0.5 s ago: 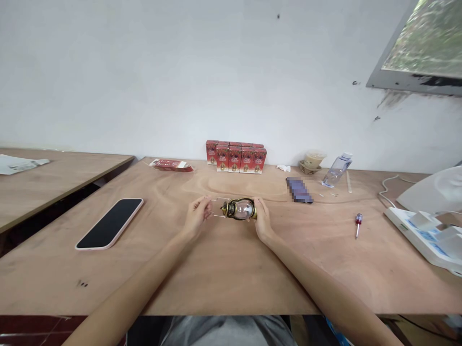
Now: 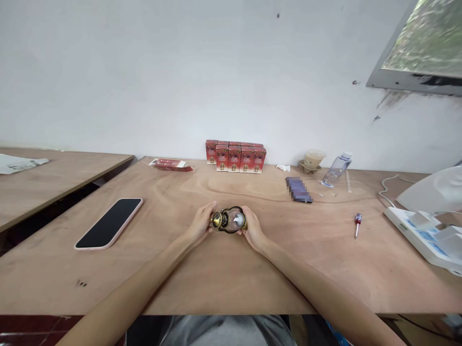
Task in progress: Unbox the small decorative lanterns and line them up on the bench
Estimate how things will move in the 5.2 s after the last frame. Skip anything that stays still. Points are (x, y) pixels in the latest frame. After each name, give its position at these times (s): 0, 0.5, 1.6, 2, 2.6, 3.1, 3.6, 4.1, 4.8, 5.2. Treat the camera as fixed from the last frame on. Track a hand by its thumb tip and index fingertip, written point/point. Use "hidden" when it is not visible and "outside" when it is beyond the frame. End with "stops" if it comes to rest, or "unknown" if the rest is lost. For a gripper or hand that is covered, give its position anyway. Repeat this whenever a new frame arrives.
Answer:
small bronze lantern: (230, 220) (228, 219) (251, 193) (232, 202) (229, 200) (230, 202) (186, 183) (192, 180) (201, 180) (207, 182)
left hand: (221, 201)/(213, 215) (216, 198)/(211, 214) (217, 193)/(214, 191) (230, 197)/(232, 195) (223, 193)/(231, 196) (226, 193)/(232, 196) (176, 181)/(187, 180) (178, 178)/(190, 175) (188, 177)/(200, 176) (198, 175)/(207, 176)
right hand: (241, 206)/(238, 214) (241, 207)/(237, 214) (261, 195)/(258, 198) (247, 202)/(242, 205) (238, 210)/(244, 207) (239, 210)/(238, 212) (217, 193)/(216, 196) (215, 195)/(210, 195) (213, 202)/(215, 192) (214, 186)/(214, 182)

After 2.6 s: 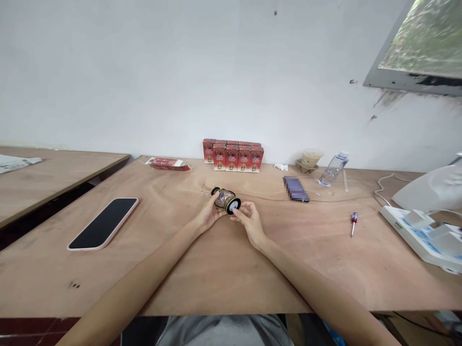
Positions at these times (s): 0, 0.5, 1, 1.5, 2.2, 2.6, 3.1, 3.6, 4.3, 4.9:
small bronze lantern: (226, 200) (227, 201) (183, 182) (189, 179) (198, 180) (204, 182) (204, 183) (203, 183) (202, 182) (198, 180)
left hand: (220, 193)/(228, 196) (223, 193)/(229, 196) (172, 180)/(184, 179) (174, 177)/(187, 175) (185, 177)/(197, 175) (195, 175)/(204, 176) (196, 174)/(205, 177) (197, 174)/(204, 179) (192, 174)/(200, 177) (188, 174)/(196, 175)
right hand: (234, 210)/(241, 206) (235, 210)/(235, 212) (214, 193)/(213, 195) (212, 194)/(208, 195) (210, 201)/(212, 191) (211, 185)/(211, 182) (212, 184)/(210, 183) (210, 186)/(210, 186) (209, 188)/(210, 183) (207, 190)/(208, 191)

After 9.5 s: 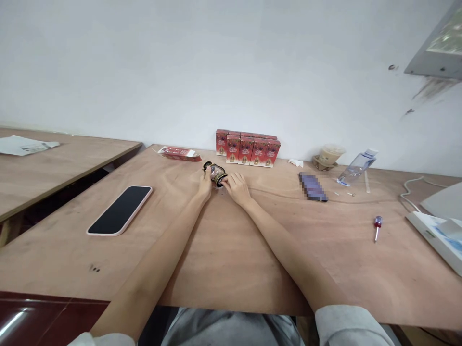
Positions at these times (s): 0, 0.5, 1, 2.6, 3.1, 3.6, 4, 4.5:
small bronze lantern: (216, 174) (216, 174) (216, 174) (209, 164) (221, 170) stops
left hand: (210, 164)/(216, 170) (209, 164)/(216, 170) (209, 164)/(216, 170) (206, 162)/(204, 160) (219, 167)/(220, 163) (209, 166)/(206, 161) (212, 140)/(211, 139) (238, 148)/(241, 137)
right hand: (221, 182)/(223, 183) (222, 181)/(223, 182) (222, 181)/(223, 182) (220, 189)/(221, 188) (235, 181)/(230, 177) (236, 186)/(233, 179) (249, 178)/(251, 172) (249, 176)/(252, 172)

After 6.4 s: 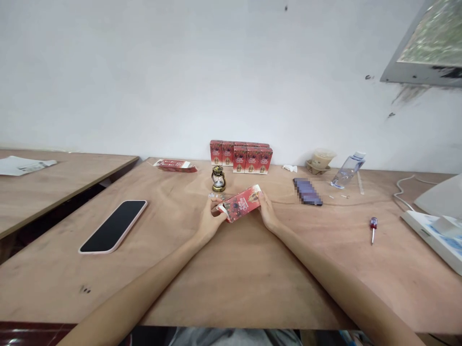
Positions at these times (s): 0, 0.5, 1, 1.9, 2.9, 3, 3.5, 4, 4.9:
red printed lantern box: (241, 204) (243, 203) (245, 202) (257, 194) (247, 198) (247, 197) (242, 203) (271, 185) (265, 198)
small red lantern: hidden hidden hidden hidden hidden hidden hidden (235, 182) (245, 180)
left hand: (230, 214)/(222, 203) (232, 210)/(221, 205) (233, 211)/(225, 208) (219, 196)/(217, 200) (229, 211)/(234, 205) (227, 209)/(230, 199) (223, 206)/(223, 209) (212, 177)/(210, 185) (245, 166)/(242, 166)

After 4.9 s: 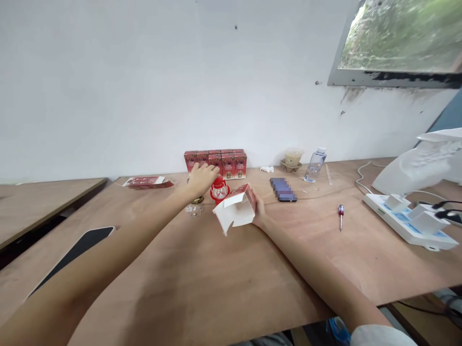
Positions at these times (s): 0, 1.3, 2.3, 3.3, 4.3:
red printed lantern box: (238, 205) (199, 226) (192, 233) (189, 228) (190, 233)
left hand: (218, 176)/(215, 176) (214, 233)/(210, 209) (211, 241)/(210, 212) (202, 230)/(212, 212) (207, 231)/(210, 210)
right hand: (251, 188)/(239, 191) (217, 231)/(216, 218) (218, 244)/(216, 229) (212, 239)/(222, 237) (212, 235)/(224, 237)

